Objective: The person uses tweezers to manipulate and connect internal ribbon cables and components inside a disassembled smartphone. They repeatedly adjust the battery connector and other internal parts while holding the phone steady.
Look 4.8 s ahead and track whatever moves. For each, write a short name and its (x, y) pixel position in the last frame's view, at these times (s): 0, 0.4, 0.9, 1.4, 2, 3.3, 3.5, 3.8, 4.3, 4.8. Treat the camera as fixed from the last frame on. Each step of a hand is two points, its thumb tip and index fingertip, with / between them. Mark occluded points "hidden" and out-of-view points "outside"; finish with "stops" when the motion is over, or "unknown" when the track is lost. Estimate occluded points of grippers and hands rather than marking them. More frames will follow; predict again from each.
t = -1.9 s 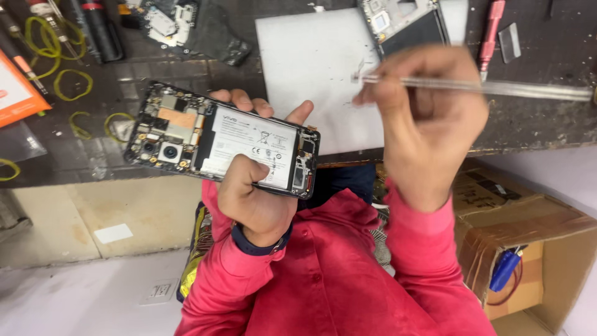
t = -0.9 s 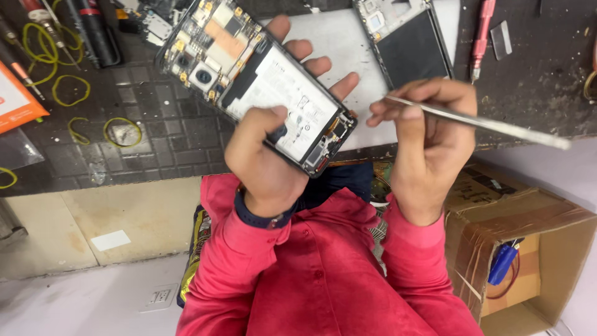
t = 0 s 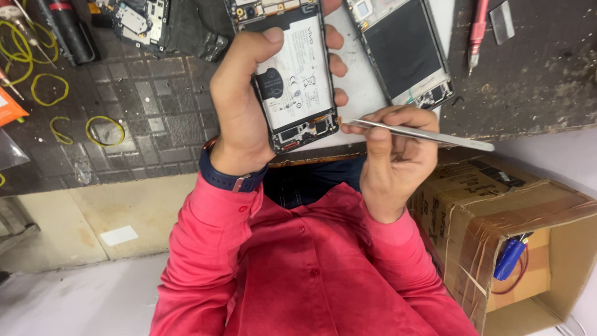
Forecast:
opened Vivo smartphone: (287, 51) (282, 51) (277, 53) (284, 54) (281, 57) (283, 59) (285, 61) (283, 61) (260, 63) (254, 70)
metal tweezers: (422, 134) (416, 126) (409, 138) (408, 160) (411, 161) (422, 160) (430, 159) (430, 168) (425, 158) (402, 173)
left hand: (265, 31)/(329, 9) (251, 31)/(320, 1) (254, 44)/(322, 10) (264, 47)/(327, 14) (265, 48)/(323, 12) (262, 48)/(327, 22) (262, 54)/(329, 26) (262, 68)/(327, 33) (275, 100)/(298, 37) (283, 109)/(285, 51)
right hand: (376, 125)/(389, 121) (370, 124)/(384, 118) (370, 135)/(378, 125) (356, 149)/(376, 142) (355, 145)/(381, 140) (351, 139)/(376, 132) (362, 145)/(381, 137) (372, 162)/(374, 146) (358, 136)/(384, 129) (346, 134)/(378, 134)

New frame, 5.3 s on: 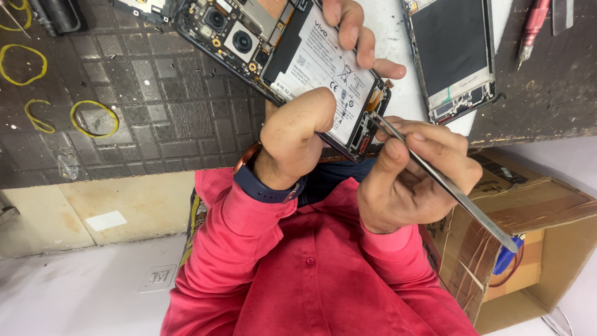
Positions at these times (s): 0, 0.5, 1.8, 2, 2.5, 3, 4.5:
opened Vivo smartphone: (289, 61) (286, 61) (304, 49) (315, 48) (298, 56) (295, 52) (292, 62)
metal tweezers: (446, 183) (418, 193) outside outside stops
small razor blade: (562, 14) (562, 14) (562, 14) (562, 14) (570, 20) (396, 126) (374, 130)
left hand: (326, 106)/(333, 41) (320, 107)/(325, 39) (325, 114)/(349, 30) (330, 113)/(356, 28) (322, 107)/(343, 34) (325, 110)/(343, 30) (326, 125)/(339, 42)
right hand: (395, 141)/(428, 142) (378, 144)/(407, 147) outside (585, 58)/outside (571, 61)/(596, 53) (415, 125)/(426, 123) (387, 129)/(397, 133)

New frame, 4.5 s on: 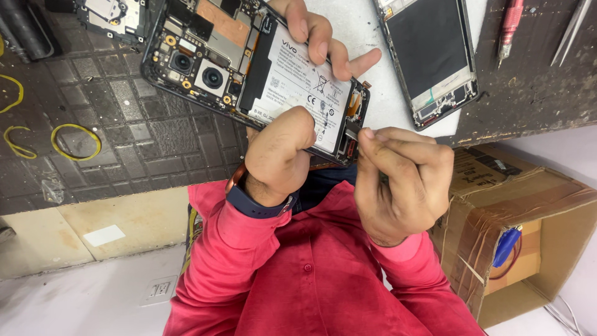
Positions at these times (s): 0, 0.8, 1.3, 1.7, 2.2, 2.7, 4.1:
opened Vivo smartphone: (261, 77) (262, 73) (255, 81) (262, 75) (265, 72) (259, 80) (281, 66)
small razor blade: (353, 133) (354, 132) (363, 138) (365, 128) (362, 128) (349, 139) (377, 124)
left hand: (301, 133)/(303, 56) (301, 134)/(302, 57) (302, 135)/(299, 60) (302, 123)/(298, 54) (308, 116)/(308, 49) (310, 123)/(300, 51) (289, 118)/(346, 31)
right hand: (363, 133)/(370, 137) (354, 132)/(358, 137) (372, 132)/(373, 127) (375, 130)/(377, 119) (374, 130)/(373, 117) (366, 140)/(360, 128) (400, 118)/(401, 115)

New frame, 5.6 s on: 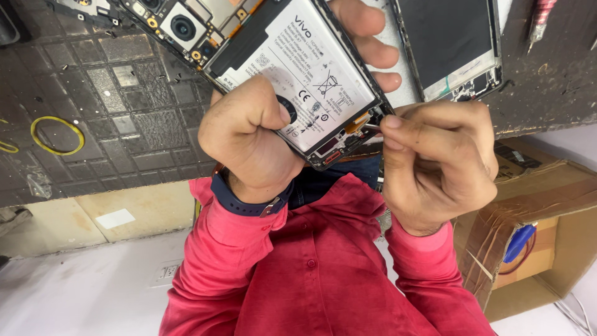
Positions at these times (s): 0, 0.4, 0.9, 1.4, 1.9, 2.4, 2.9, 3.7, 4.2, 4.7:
opened Vivo smartphone: (269, 51) (269, 53) (269, 52) (270, 51) (281, 58) (281, 65) stops
small razor blade: (374, 128) (372, 129) (368, 122) (373, 121) (389, 134) (368, 142) (371, 137) (356, 145) (364, 145) (365, 145)
left hand: (272, 114)/(347, 23) (269, 111)/(342, 39) (267, 103)/(340, 27) (272, 101)/(339, 40) (277, 107)/(348, 47) (276, 104)/(344, 49) (279, 105)/(345, 41) (277, 98)/(342, 24) (277, 95)/(345, 35) (275, 92)/(344, 31)
right hand: (385, 117)/(400, 124) (382, 115)/(390, 120) (378, 106)/(382, 105) (388, 114)/(396, 109) (402, 113)/(422, 121) (384, 109)/(387, 129) (382, 107)/(386, 134) (353, 139)/(359, 145) (360, 147)/(368, 152) (362, 147)/(373, 151)

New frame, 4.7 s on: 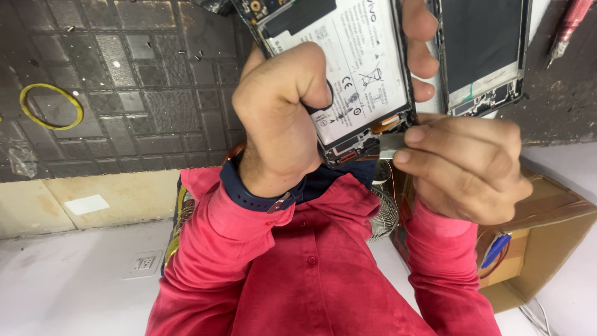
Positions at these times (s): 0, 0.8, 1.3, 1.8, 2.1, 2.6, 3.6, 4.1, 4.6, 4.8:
opened Vivo smartphone: (326, 51) (336, 52) (333, 54) (333, 53) (330, 39) (341, 24) (343, 13) (325, 26) (310, 16) (314, 16)
small razor blade: (392, 146) (396, 143) (404, 148) (397, 140) (445, 124) (486, 108) outside outside stops
left hand: (318, 81)/(398, 25) (324, 78)/(406, 28) (324, 85)/(400, 26) (324, 86)/(399, 29) (319, 82)/outside (335, 70)/outside (334, 79)/outside (324, 83)/outside (320, 71)/outside (325, 68)/outside
right hand: (387, 147)/(400, 153) (394, 143)/(405, 149) (418, 124)/(430, 140) (408, 114)/(415, 138) (471, 105)/(483, 111) (490, 100)/(516, 96) outside outside unknown

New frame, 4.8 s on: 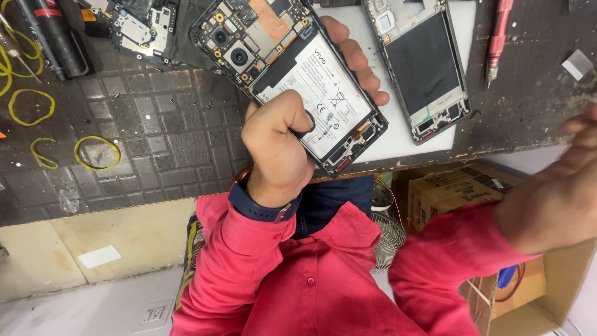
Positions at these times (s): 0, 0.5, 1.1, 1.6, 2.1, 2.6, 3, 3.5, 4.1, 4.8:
opened Vivo smartphone: (289, 78) (293, 81) (280, 80) (278, 89) (275, 90) (271, 88) (270, 85) (272, 90) (277, 89) (287, 92)
metal tweezers: (517, 101) (469, 185) (424, 193) (417, 181) (406, 183) (380, 189) (376, 186) (378, 179) (417, 190) (590, 160)
left hand: (301, 110)/(339, 42) (304, 113)/(341, 51) (301, 119)/(318, 60) (310, 139)/(313, 65) (310, 142)/(310, 66) (311, 135)/(311, 66) (309, 135)/(310, 68) (311, 136)/(313, 70) (306, 136)/(314, 63) (284, 124)/(334, 15)
right hand: (573, 138)/(573, 132) (437, 175)/(453, 164) (402, 173)/(428, 176) (393, 159)/(420, 164) (377, 155)/(405, 157) (352, 156)/(380, 156) (351, 155)/(376, 158) (359, 149)/(381, 156) (413, 171)/(437, 159) (561, 138)/(557, 132)

